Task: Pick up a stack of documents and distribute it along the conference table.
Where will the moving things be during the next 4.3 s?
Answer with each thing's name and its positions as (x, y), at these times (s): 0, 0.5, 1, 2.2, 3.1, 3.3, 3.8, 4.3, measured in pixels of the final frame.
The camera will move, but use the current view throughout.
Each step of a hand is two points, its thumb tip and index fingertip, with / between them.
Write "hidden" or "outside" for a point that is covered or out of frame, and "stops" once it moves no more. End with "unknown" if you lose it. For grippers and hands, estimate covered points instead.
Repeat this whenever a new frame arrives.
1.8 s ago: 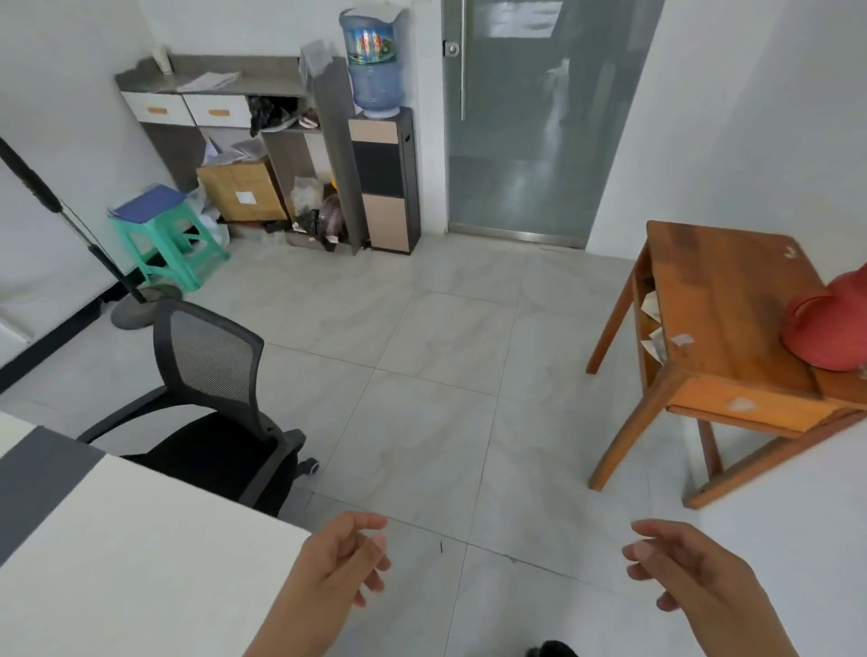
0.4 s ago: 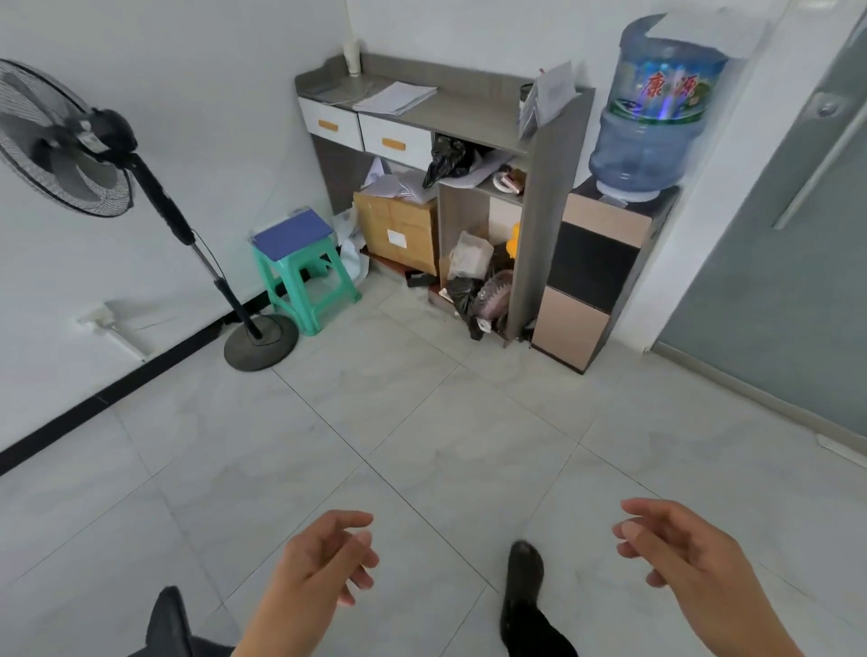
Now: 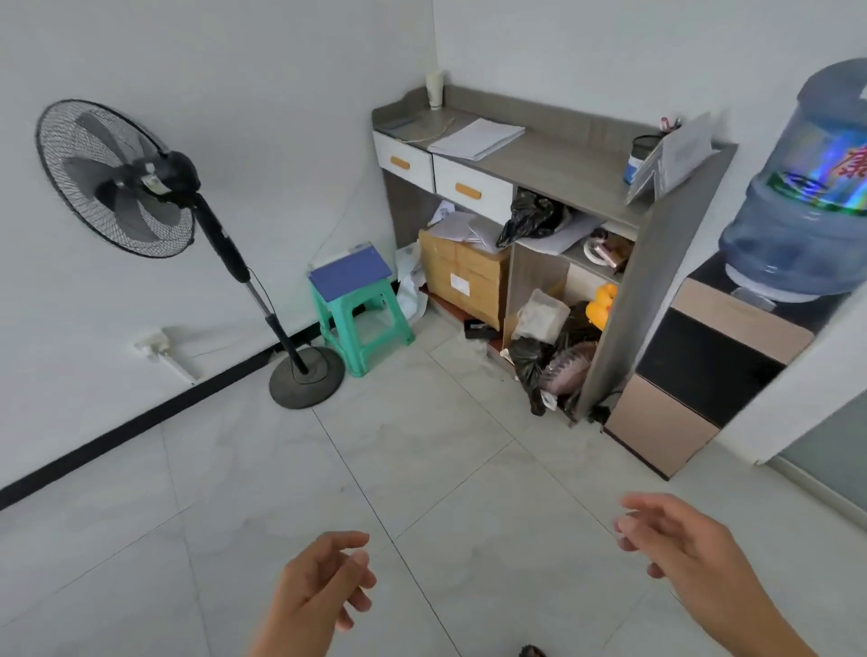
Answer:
stack of printed documents: (477, 140) (477, 140) (477, 140) (471, 139) (485, 83) (488, 95) (456, 96) (420, 120)
"Political Knowledge" document: (477, 138) (477, 138) (477, 138) (473, 137) (484, 83) (487, 94) (456, 95) (422, 118)
left hand: (358, 563)/(372, 556) (347, 337)/(354, 334) (378, 206)/(380, 214) (449, 136)/(454, 137) (466, 77)/(470, 75) (469, 94)/(472, 87) (442, 86)/(447, 94) (403, 109)/(404, 119)
right hand: (624, 528)/(616, 514) (500, 307)/(495, 299) (484, 206)/(483, 202) (489, 126)/(506, 134) (489, 85)/(494, 79) (490, 100)/(495, 96) (466, 87)/(466, 92) (435, 117)/(434, 120)

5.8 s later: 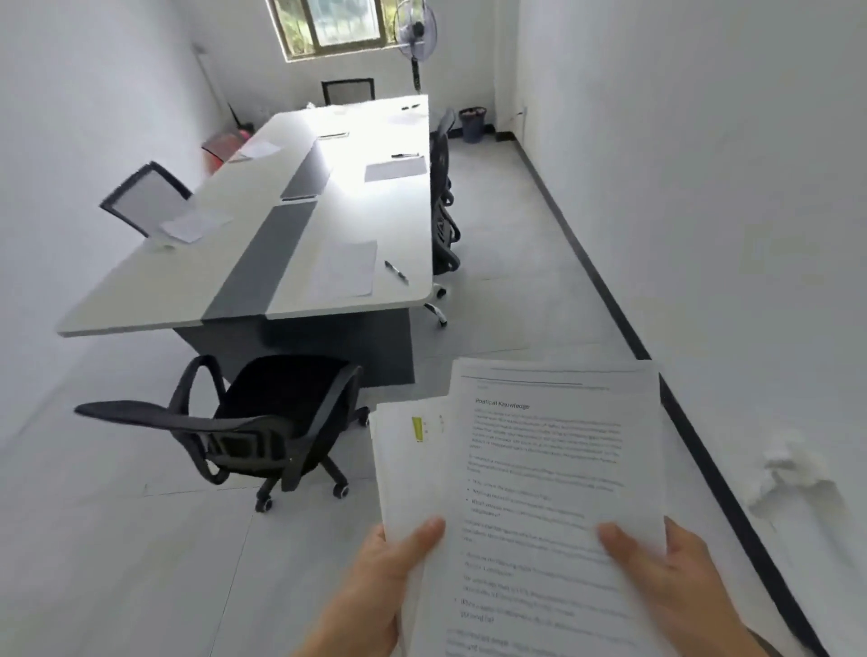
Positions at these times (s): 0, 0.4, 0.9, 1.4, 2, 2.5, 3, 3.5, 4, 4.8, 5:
stack of printed documents: (427, 508) (308, 427) (222, 312) (191, 271) (172, 263) (179, 244) (264, 237) (383, 206) (456, 187) (486, 136) (482, 129)
"Political Knowledge" document: (549, 512) (405, 411) (317, 310) (275, 289) (262, 286) stops
document with yellow-green heading: (413, 454) (293, 405) (217, 298) (191, 274) (177, 270) (183, 248) (264, 231) (435, 208) (501, 200) (546, 150) (536, 137)
document with two-column text: hidden hidden hidden hidden hidden hidden hidden (383, 187) (457, 176) (486, 136) (483, 129)
left hand: (449, 533)/(453, 520) (338, 419)/(333, 442) (236, 307)/(248, 309) (187, 262)/(195, 266) (142, 259)/(141, 269) (141, 242)/(147, 248) (213, 228)/(231, 238) (380, 198)/(394, 210) (460, 182)/(470, 189) (483, 127)/(484, 138) (473, 122)/(473, 130)
right hand: (599, 532)/(597, 520) (449, 394)/(442, 385) (342, 300)/(337, 304) (285, 268)/(283, 270) (275, 270)/(278, 270) (213, 245)/(213, 260) (299, 223)/(296, 231) (465, 202)/(462, 203) (529, 192)/(526, 198) (562, 149)/(560, 150) (549, 134)/(547, 136)

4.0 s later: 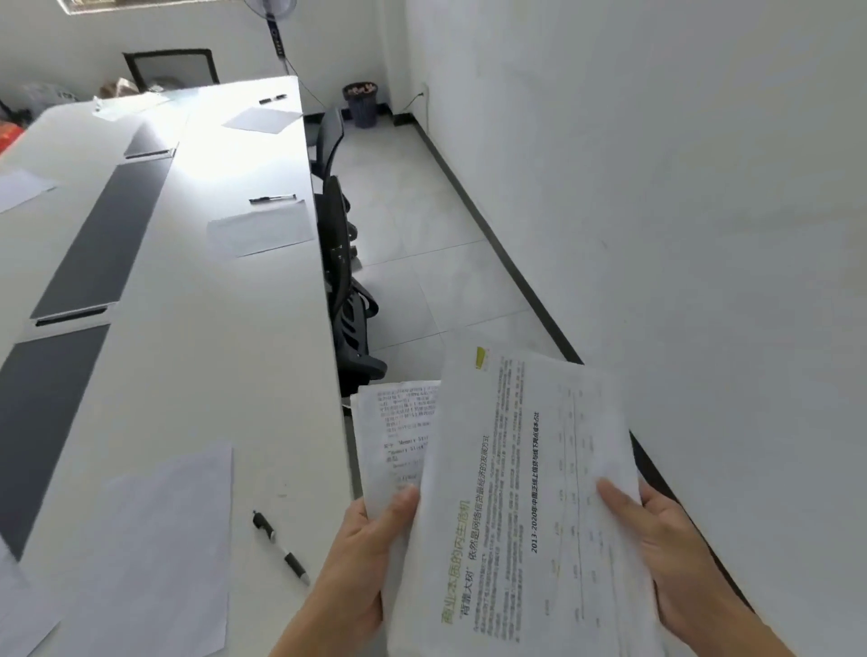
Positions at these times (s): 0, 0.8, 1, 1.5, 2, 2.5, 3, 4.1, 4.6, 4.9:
stack of printed documents: (404, 474) (428, 241) (416, 217) (275, 228) (216, 247) (237, 212) (315, 136) (368, 51) (355, 35) (343, 29)
document with yellow-green heading: (528, 508) (534, 264) (506, 228) (348, 211) (274, 292) (253, 300) stops
document with two-column text: (400, 433) (439, 190) (425, 167) (276, 188) (210, 211) (225, 168) (308, 88) (394, 19) (388, 11) (365, 7)
left hand: (420, 493)/(444, 492) (421, 225)/(422, 238) (396, 208)/(397, 218) (245, 222)/(241, 228) (181, 246)/(167, 255) (206, 210)/(204, 218) (283, 114)/(290, 135) (356, 33)/(371, 45) (352, 28)/(358, 40) (337, 19)/(340, 31)
right hand: (598, 488)/(578, 477) (560, 241)/(555, 240) (525, 200)/(520, 203) (361, 175)/(357, 177) (279, 249)/(275, 251) (269, 215)/(270, 224) (337, 132)/(339, 146) (416, 42)/(416, 44) (403, 37)/(402, 39) (376, 28)/(373, 34)

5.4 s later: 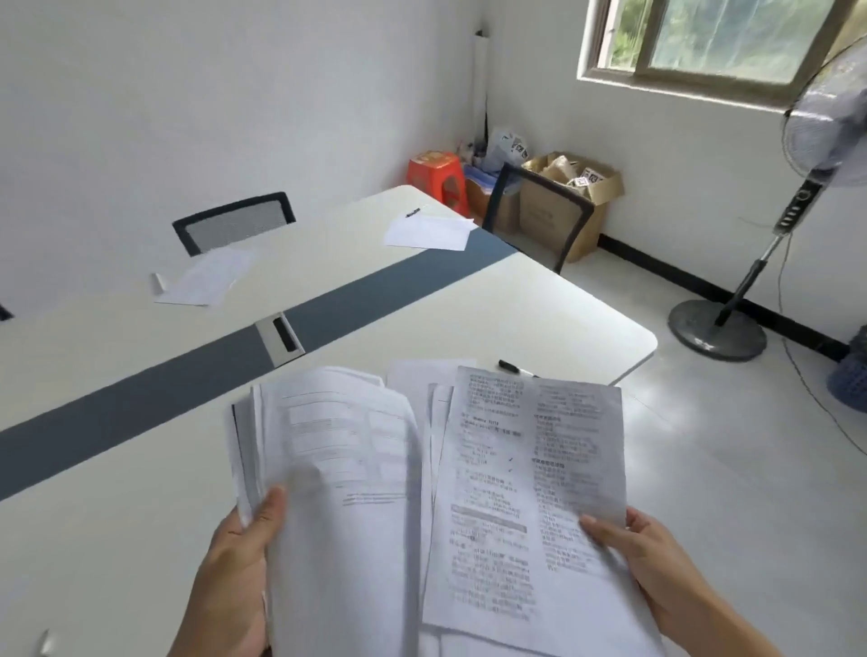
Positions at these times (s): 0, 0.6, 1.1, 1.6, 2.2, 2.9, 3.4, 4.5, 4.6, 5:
stack of printed documents: (336, 515) (204, 591) (268, 512) (520, 411) outside (866, 244) (809, 177) (582, 124) (578, 118) (551, 118)
document with two-column text: (531, 512) (369, 437) (381, 399) stops
document with box diagrams: (341, 515) (219, 591) (279, 513) (525, 417) outside outside (817, 179) (610, 136) (594, 138) (549, 140)
document with a short paragraph: hidden hidden hidden hidden hidden hidden hidden (580, 98) (573, 113) (550, 117)
left hand: (285, 488)/(303, 475) (113, 608)/(149, 584) (212, 502)/(237, 495) (467, 371)/(481, 370) (827, 343)/(825, 364) (805, 213)/(826, 233) (785, 145)/(791, 173) (593, 108)/(594, 103) (576, 114)/(569, 112) (553, 111)/(541, 122)
right hand: (579, 530)/(568, 517) (383, 450)/(388, 439) (391, 446)/(408, 435) (568, 426)/(556, 427) outside outside (843, 184)/(837, 182) (621, 124)/(616, 132) (605, 125)/(599, 133) (557, 129)/(548, 139)

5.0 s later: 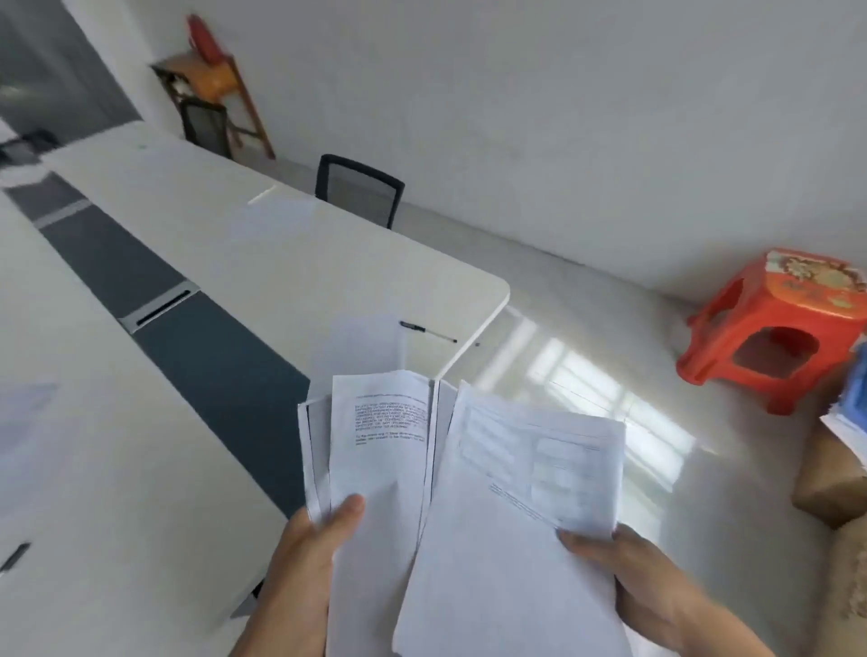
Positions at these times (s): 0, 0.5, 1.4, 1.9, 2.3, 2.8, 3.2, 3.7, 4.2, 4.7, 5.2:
stack of printed documents: (373, 508) outside (94, 653) (416, 456) (617, 368) (663, 222) (623, 157) (534, 101) (443, 125) (379, 102) (351, 115)
document with box diagrams: (518, 528) (359, 429) (247, 494) stops
document with a short paragraph: (377, 501) (239, 654) (215, 635) (440, 466) (670, 395) (712, 309) (681, 227) (579, 170) (483, 157) (399, 163) (349, 183)
left hand: (383, 505)/(385, 479) outside (58, 656)/(84, 631) (345, 449)/(374, 437) (642, 337)/(632, 337) (681, 216)/(679, 226) (614, 141)/(625, 151) (534, 91)/(534, 102) (434, 117)/(433, 129) (370, 89)/(372, 101) (343, 111)/(337, 120)
right hand: (559, 545)/(539, 527) (380, 415)/(379, 414) (282, 471)/(296, 459) (469, 429)/(463, 437) (755, 359)/(747, 354) (783, 252)/(765, 255) (709, 172)/(693, 179) (610, 116)/(601, 123) (493, 105)/(485, 117) (404, 106)/(402, 111) (339, 119)/(339, 123)

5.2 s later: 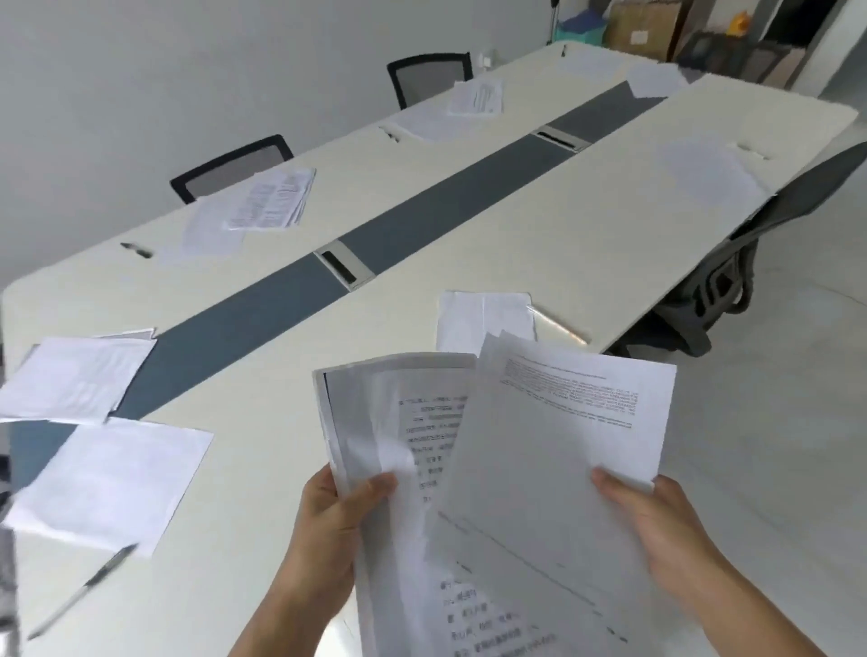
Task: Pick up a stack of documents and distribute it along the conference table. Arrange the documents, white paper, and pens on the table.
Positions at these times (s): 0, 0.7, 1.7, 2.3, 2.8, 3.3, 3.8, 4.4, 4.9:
stack of printed documents: (413, 508) (186, 505) (649, 454) outside outside (838, 143) (656, 206) (646, 215) (646, 215)
document with a short paragraph: (555, 488) (410, 419) (369, 387) (369, 387) (369, 387) (369, 387) (369, 387) hidden hidden
left hand: (402, 483)/(405, 464) (109, 498)/(122, 472) (586, 407)/(602, 414) outside outside (787, 189)/(786, 192) (700, 187)/(699, 188) (700, 155)/(702, 155) (733, 158)/(729, 159)
right hand: (591, 472)/(584, 469) (400, 400)/(410, 400) (714, 457)/(695, 445) outside outside outside (681, 186)/(676, 188) (750, 161)/(747, 164) (766, 146)/(762, 147)

